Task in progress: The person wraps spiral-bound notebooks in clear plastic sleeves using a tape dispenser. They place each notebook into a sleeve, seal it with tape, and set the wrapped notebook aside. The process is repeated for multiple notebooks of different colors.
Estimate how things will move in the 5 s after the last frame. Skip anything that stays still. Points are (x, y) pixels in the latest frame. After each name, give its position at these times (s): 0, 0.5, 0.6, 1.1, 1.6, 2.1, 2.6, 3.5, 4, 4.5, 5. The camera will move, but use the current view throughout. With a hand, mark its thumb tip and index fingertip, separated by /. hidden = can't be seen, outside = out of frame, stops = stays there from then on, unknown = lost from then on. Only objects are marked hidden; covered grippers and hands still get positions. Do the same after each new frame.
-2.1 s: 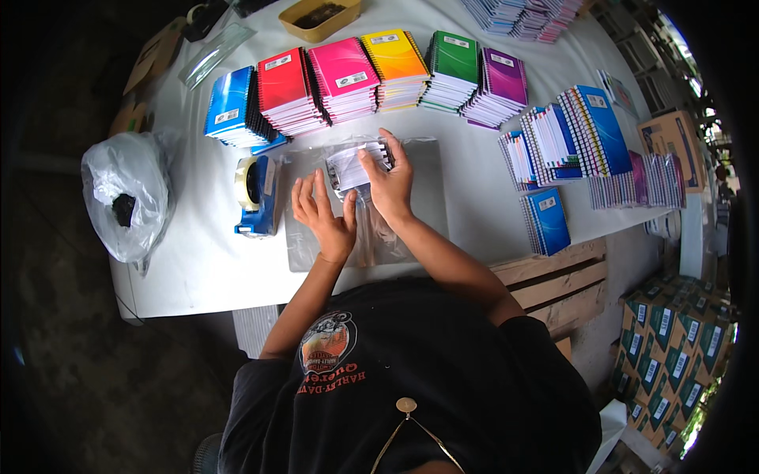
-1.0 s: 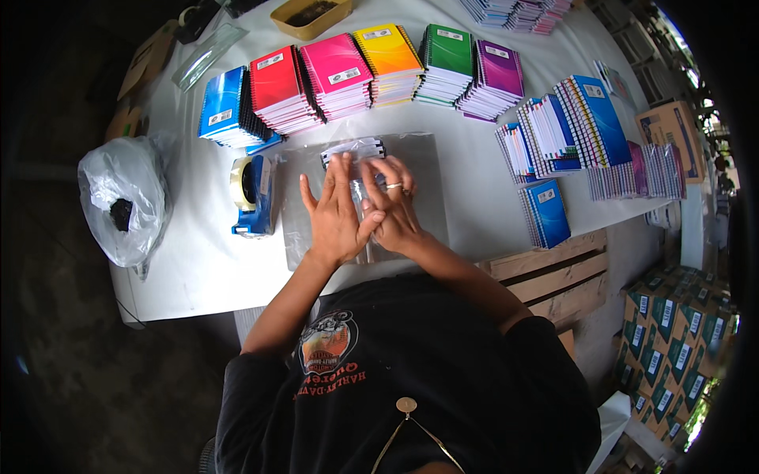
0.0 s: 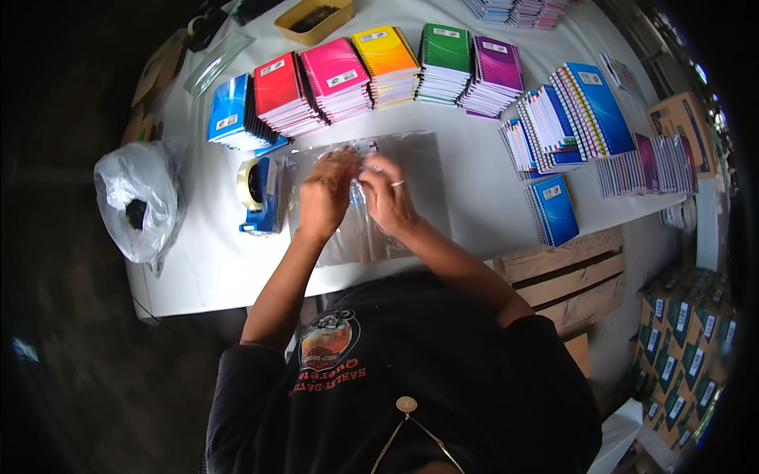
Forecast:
plastic-wrapped notebook bundle: (355, 168) (351, 169) (352, 169) (353, 171) (352, 172) (342, 171) (588, 230) (656, 158) stops
small notebook bundle with blue front and purple back: (553, 210) (553, 210) (553, 210) (553, 210) (553, 210) (553, 210) (553, 210) (553, 210) (552, 209) (473, 213) (375, 215)
blue tape dispenser: (261, 194) (261, 194) (261, 194) (261, 194) (261, 194) (261, 194) (233, 210) stops
left hand: (350, 170)/(355, 159) (260, 196)/(243, 188) (246, 205)/(245, 205) (240, 245)/(243, 248) (356, 179)/(361, 201) (315, 197)/(306, 189) (268, 178)/(247, 169) (263, 180)/(250, 175) (486, 204)/(477, 193) (451, 230)/(444, 180) (367, 237)/(356, 205)
right hand: (364, 181)/(360, 164) (368, 180)/(361, 179) (370, 179)/(363, 179) (372, 176)/(368, 176) (370, 187)/(357, 170) (341, 195)/(328, 159) (573, 255)/(597, 216) (639, 175)/(662, 175) (549, 186)/(546, 189) (467, 235)/(481, 193) (375, 236)/(381, 194)

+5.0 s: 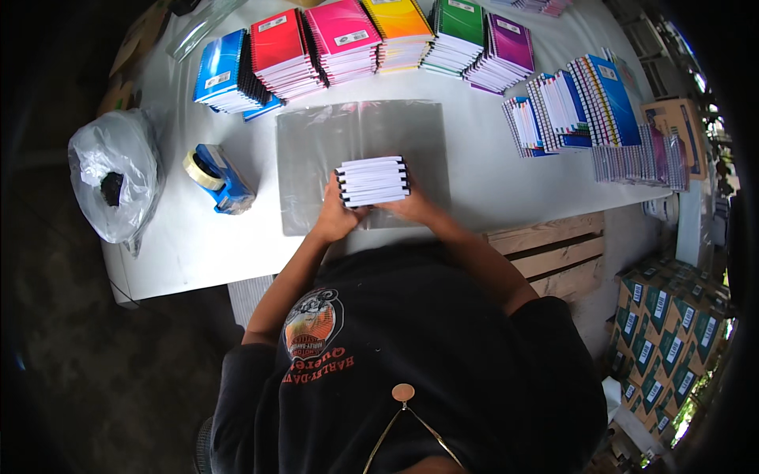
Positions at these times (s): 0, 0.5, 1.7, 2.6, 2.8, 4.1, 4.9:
small notebook bundle with blue front and purple back: (374, 182) (361, 152) (363, 164) stops
clear plastic wrapping sheet: (362, 164) (362, 164) (362, 164) (362, 164) (362, 164) (360, 171) (362, 180)
left hand: (362, 206)/(352, 172) (359, 176)/(353, 170) (350, 178)/(322, 169) (306, 179)/(283, 167) (309, 184)/(287, 171) (318, 205)/(309, 203) (297, 210)/(294, 220)
right hand: (371, 204)/(379, 161) (364, 172)/(373, 168) (379, 166)/(404, 158) (432, 167)/(442, 147) (429, 173)/(437, 154) (428, 174)/(436, 154) (368, 217)/(359, 220)

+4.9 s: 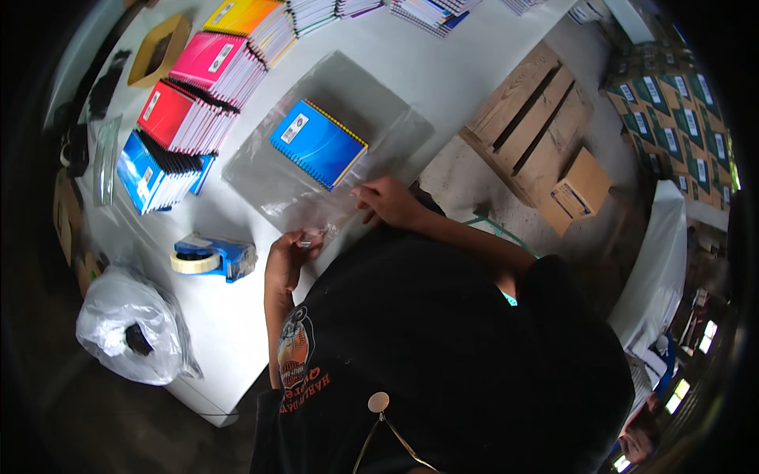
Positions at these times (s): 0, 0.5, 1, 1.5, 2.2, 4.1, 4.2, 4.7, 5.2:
small notebook bundle with blue front and purple back: (318, 143) (318, 143) (318, 143) (320, 141) (322, 144) (323, 144) (321, 146) (320, 148) (303, 132)
clear plastic wrapping sheet: (328, 160) (329, 159) (325, 149) (327, 147) (326, 149) (328, 148) (326, 149) (323, 151) (303, 131)
left hand: (295, 228)/(300, 239) (267, 206)/(275, 211) (297, 179)/(297, 186) (334, 148)/(328, 149) (316, 164)/(288, 135) (231, 307)/(238, 305) (219, 263)/(233, 257) (287, 171)/(266, 186) (296, 151)/(260, 144)
right hand: (359, 185)/(354, 195) (400, 101)/(391, 94) (355, 107)/(367, 107) (324, 138)/(337, 138) (323, 149)/(335, 143) (340, 141)/(296, 127) (338, 143)/(292, 129) (335, 152)/(275, 114) (315, 140)/(296, 86)

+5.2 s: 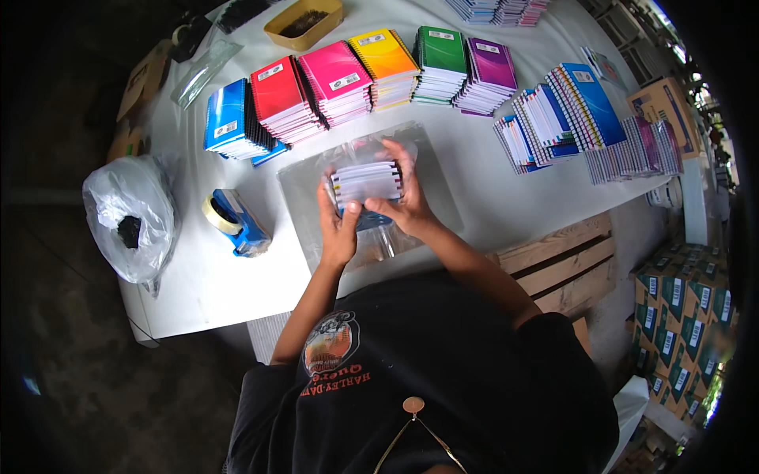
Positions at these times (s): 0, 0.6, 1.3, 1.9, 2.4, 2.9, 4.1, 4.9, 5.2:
clear plastic wrapping sheet: (365, 187) (361, 190) (363, 191) (359, 197) (357, 200) (359, 198) (365, 192) (355, 183) (355, 183)
left hand: (351, 199)/(328, 171) (367, 215)/(356, 193) (357, 171)/(349, 154) (300, 227)/(292, 216) (233, 240)/(245, 240) (245, 226)/(256, 231) (356, 218)/(324, 177) (286, 155)/(281, 125) (315, 207)/(288, 162)
right hand: (369, 202)/(384, 148) (369, 181)/(378, 149) (366, 212)/(357, 195) (371, 208)/(364, 199) (372, 207)/(368, 202) (371, 210)/(365, 206) (377, 208)/(371, 144) (396, 141)/(390, 115) (379, 215)/(390, 149)

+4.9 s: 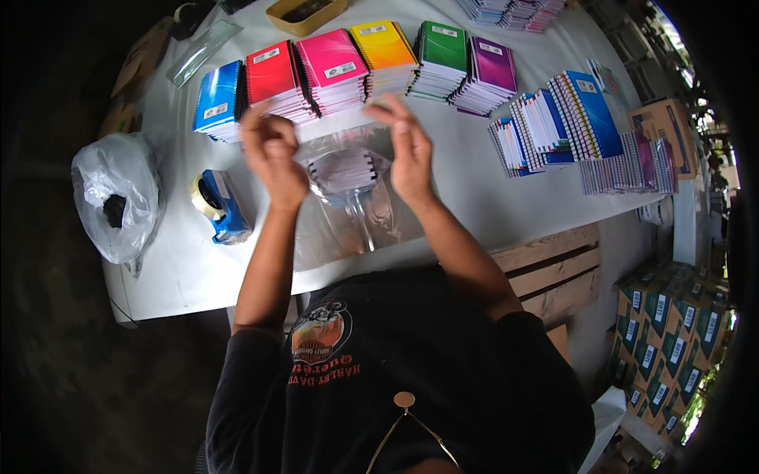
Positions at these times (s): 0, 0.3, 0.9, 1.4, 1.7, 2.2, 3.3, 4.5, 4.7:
clear plastic wrapping sheet: (346, 177) (346, 177) (334, 166) (339, 175) (336, 170) (336, 172) (341, 169) (334, 172) (334, 173)
left hand: (272, 141)/(271, 109) (299, 196)/(276, 148) (341, 190)/(293, 156) (325, 172)/(314, 166) (318, 182)/(301, 164) (351, 196)/(340, 171) (334, 168)/(333, 161) (210, 237)/(221, 237) (220, 258)/(224, 262)
right hand: (387, 134)/(384, 107) (364, 208)/(380, 141) (330, 177)/(354, 137) (340, 171)/(351, 156) (340, 162)/(350, 152) (344, 157)/(350, 149) (340, 201)/(334, 182) (347, 186)/(343, 176) (347, 187)/(347, 172)

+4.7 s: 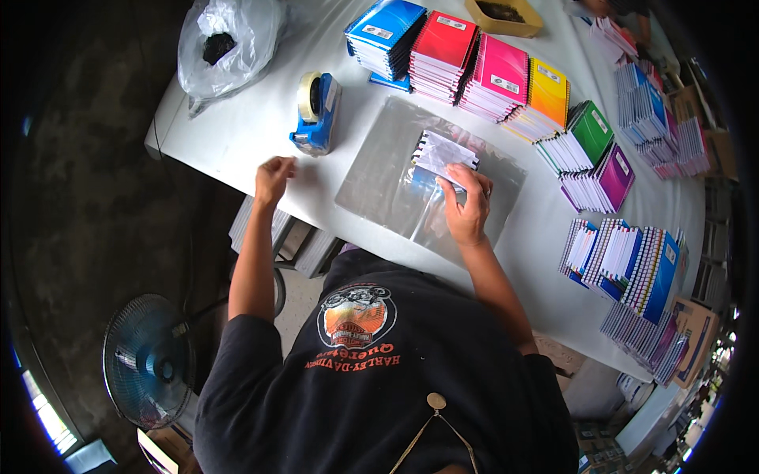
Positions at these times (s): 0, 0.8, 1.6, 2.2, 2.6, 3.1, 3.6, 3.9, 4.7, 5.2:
small notebook bundle with blue front and purple back: (445, 161) (436, 161) (485, 243) (677, 343) (669, 350) stops
small notebook bundle with blue front and yellow spiral: (656, 275) (656, 275) (656, 275) (656, 275) (656, 275) (656, 275) (654, 274) (534, 214) (443, 211) (447, 176)
clear plastic wrapping sheet: (445, 161) (436, 161) (485, 243) (677, 343) (669, 350) stops
left hand: (281, 153)/(283, 159) (424, 180)/(405, 194) (445, 218)/(451, 184) (432, 216)/(441, 185) (428, 222)/(438, 188) unknown
right hand: (440, 179)/(453, 168) (442, 186)/(440, 157) (476, 280)/(490, 265) (670, 365)/(661, 356) (661, 378)/(650, 390) (506, 259)/(517, 253) (659, 304)/(651, 295) (538, 268)/(574, 240) (425, 226)/(470, 196) (441, 174)/(452, 209)

